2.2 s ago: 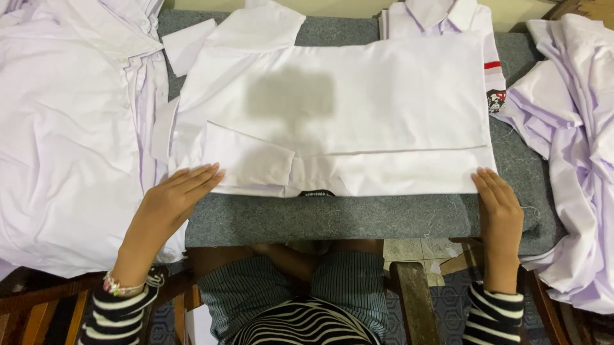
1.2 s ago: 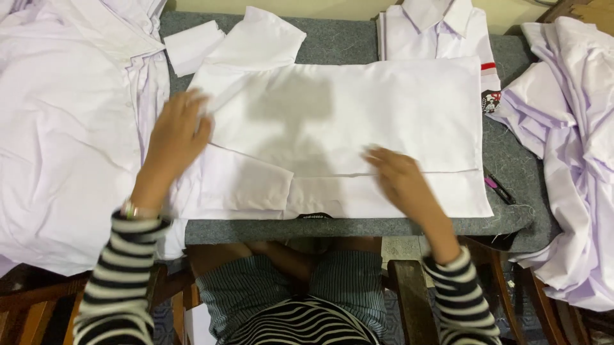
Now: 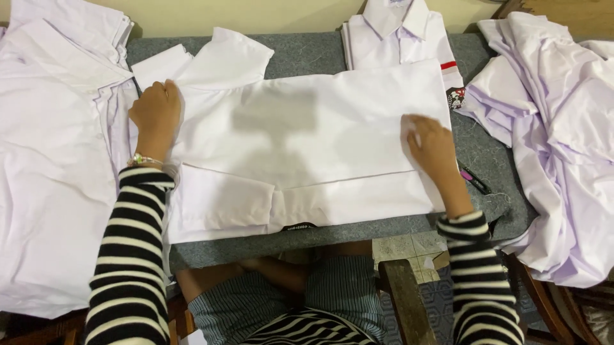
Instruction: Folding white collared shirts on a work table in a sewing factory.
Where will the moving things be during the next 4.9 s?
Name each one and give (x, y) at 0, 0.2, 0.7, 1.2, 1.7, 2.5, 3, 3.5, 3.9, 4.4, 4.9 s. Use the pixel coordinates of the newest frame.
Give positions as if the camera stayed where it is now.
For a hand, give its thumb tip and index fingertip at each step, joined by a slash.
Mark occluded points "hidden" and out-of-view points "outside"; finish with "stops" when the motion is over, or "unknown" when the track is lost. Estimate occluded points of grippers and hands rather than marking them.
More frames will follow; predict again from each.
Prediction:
left hand: (165, 81)/(165, 97) (170, 67)/(170, 83) (172, 66)/(178, 83) (171, 70)/(174, 76) (170, 73)/(172, 79) (174, 72)/(173, 79) (175, 75)/(174, 83) (175, 74)/(174, 83) (177, 74)/(173, 76) (170, 67)/(174, 74) (178, 73)/(180, 85)
right hand: (409, 132)/(408, 120) (429, 82)/(435, 72) (431, 57)/(435, 73) (432, 57)/(441, 66) (433, 61)/(436, 72) (281, 119)/(278, 96) (340, 91)/(337, 69) (417, 76)/(425, 60) (427, 75)/(439, 60) (438, 65)/(438, 63) (439, 74)/(445, 72)

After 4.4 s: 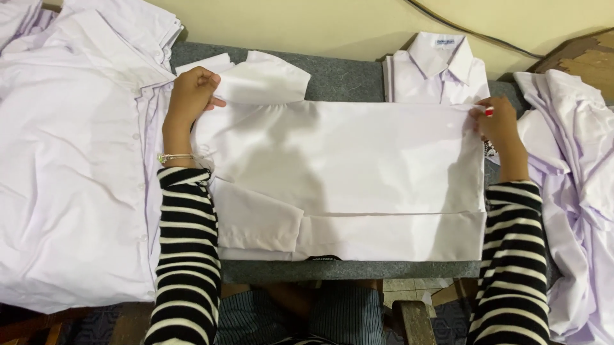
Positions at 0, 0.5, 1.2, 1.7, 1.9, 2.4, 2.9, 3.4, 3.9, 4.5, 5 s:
left hand: (217, 75)/(218, 82) (224, 83)/(222, 94) (210, 121)/(205, 127) (210, 160)/(205, 166) (210, 160)/(205, 167) (218, 169)/(215, 158) (193, 128)/(190, 137) (201, 133)/(192, 137) (253, 171)/(254, 147) (254, 173)/(250, 148) (251, 170)/(250, 144)
right hand: (475, 109)/(475, 107) (479, 120)/(485, 119) (476, 151)/(486, 149) (469, 177)/(479, 169) (468, 178)/(476, 171) (467, 185)/(469, 165) (305, 165)/(304, 154) (302, 158)/(317, 142) (275, 187)/(269, 161) (264, 150)/(267, 128) (250, 120)/(263, 115)

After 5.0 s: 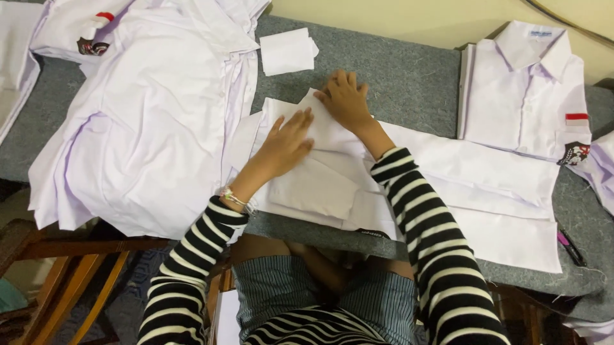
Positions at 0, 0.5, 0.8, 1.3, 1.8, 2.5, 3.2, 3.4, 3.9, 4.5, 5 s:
left hand: (312, 141)/(315, 116) (257, 90)/(272, 93) (288, 115)/(301, 111) (295, 122)/(303, 106) (294, 123)/(303, 106) (315, 146)/(319, 117) (260, 88)/(256, 94) (263, 94)/(261, 106) (271, 94)/(253, 103) (274, 93)/(255, 81) (270, 94)/(249, 80)
right hand: (315, 95)/(328, 93) (303, 146)/(297, 141) (297, 215)/(292, 210) (295, 221)/(283, 178) (301, 216)/(290, 199) (313, 191)/(311, 158) (313, 178)/(304, 167) (293, 168)/(288, 150) (296, 162)/(301, 135) stops

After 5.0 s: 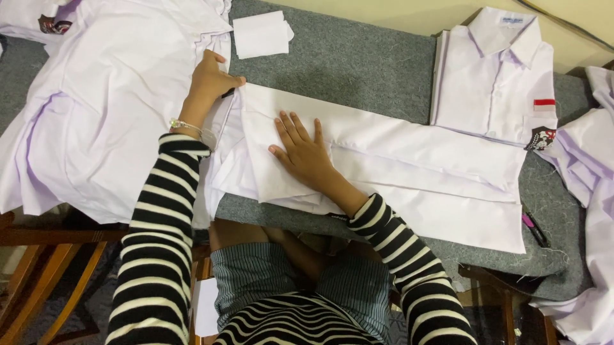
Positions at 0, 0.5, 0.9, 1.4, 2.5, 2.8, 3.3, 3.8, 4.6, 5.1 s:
left hand: (245, 80)/(223, 64) (272, 119)/(266, 95) (217, 92)/(231, 84) (213, 170)/(205, 159) (306, 124)/(306, 100) (307, 124)/(306, 101) (306, 125)/(306, 101) (306, 125)/(305, 101) (272, 128)/(283, 122) (249, 109)/(264, 115)
right hand: (272, 150)/(277, 119) (271, 148)/(277, 122) (273, 151)/(279, 124) (274, 153)/(278, 127) (423, 153)/(427, 135) (467, 166)/(470, 151) (503, 163)/(511, 152) (506, 152)/(522, 161) (337, 172)/(318, 165) (340, 116)/(339, 115)

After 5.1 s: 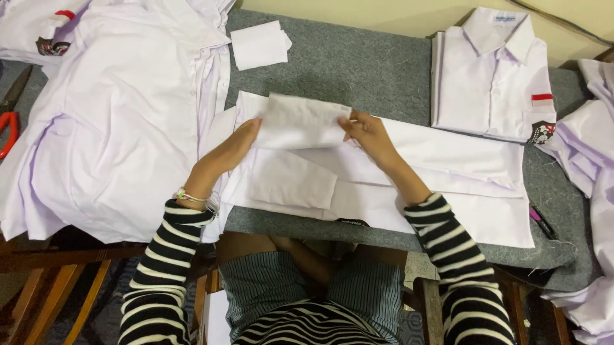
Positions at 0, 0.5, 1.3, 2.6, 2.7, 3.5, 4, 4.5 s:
left hand: (252, 119)/(266, 124) (266, 128)/(267, 110) (293, 140)/(291, 115) (229, 176)/(219, 182) (227, 180)/(220, 180) (224, 192)/(215, 198) (291, 183)/(298, 158) (288, 185)/(297, 160)
right hand: (341, 120)/(340, 119) (329, 122)/(340, 113) (315, 129)/(313, 123) (291, 158)/(311, 155) (294, 159)/(313, 161) (293, 153)/(307, 153) (285, 201)/(279, 182) (369, 205)/(361, 182)

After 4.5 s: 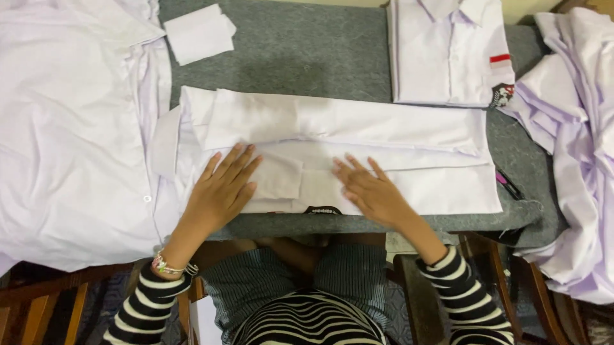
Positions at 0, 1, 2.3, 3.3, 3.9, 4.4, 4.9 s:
white collared short-sleeved shirt: (332, 156) (329, 157) (325, 155) (310, 152) (310, 151) (305, 154) (304, 156)
left hand: (254, 185)/(260, 157) (253, 150)/(254, 125) (296, 127)/(293, 101) (439, 149)/(464, 141) (463, 147)/(473, 143) (465, 124)/(479, 131) (460, 117)/(473, 127)
right hand: (341, 193)/(331, 170) (454, 168)/(456, 155) (480, 142)/(493, 126) (476, 205)/(493, 214) (469, 203)/(486, 215) (464, 202)/(480, 214) (463, 201)/(471, 213)

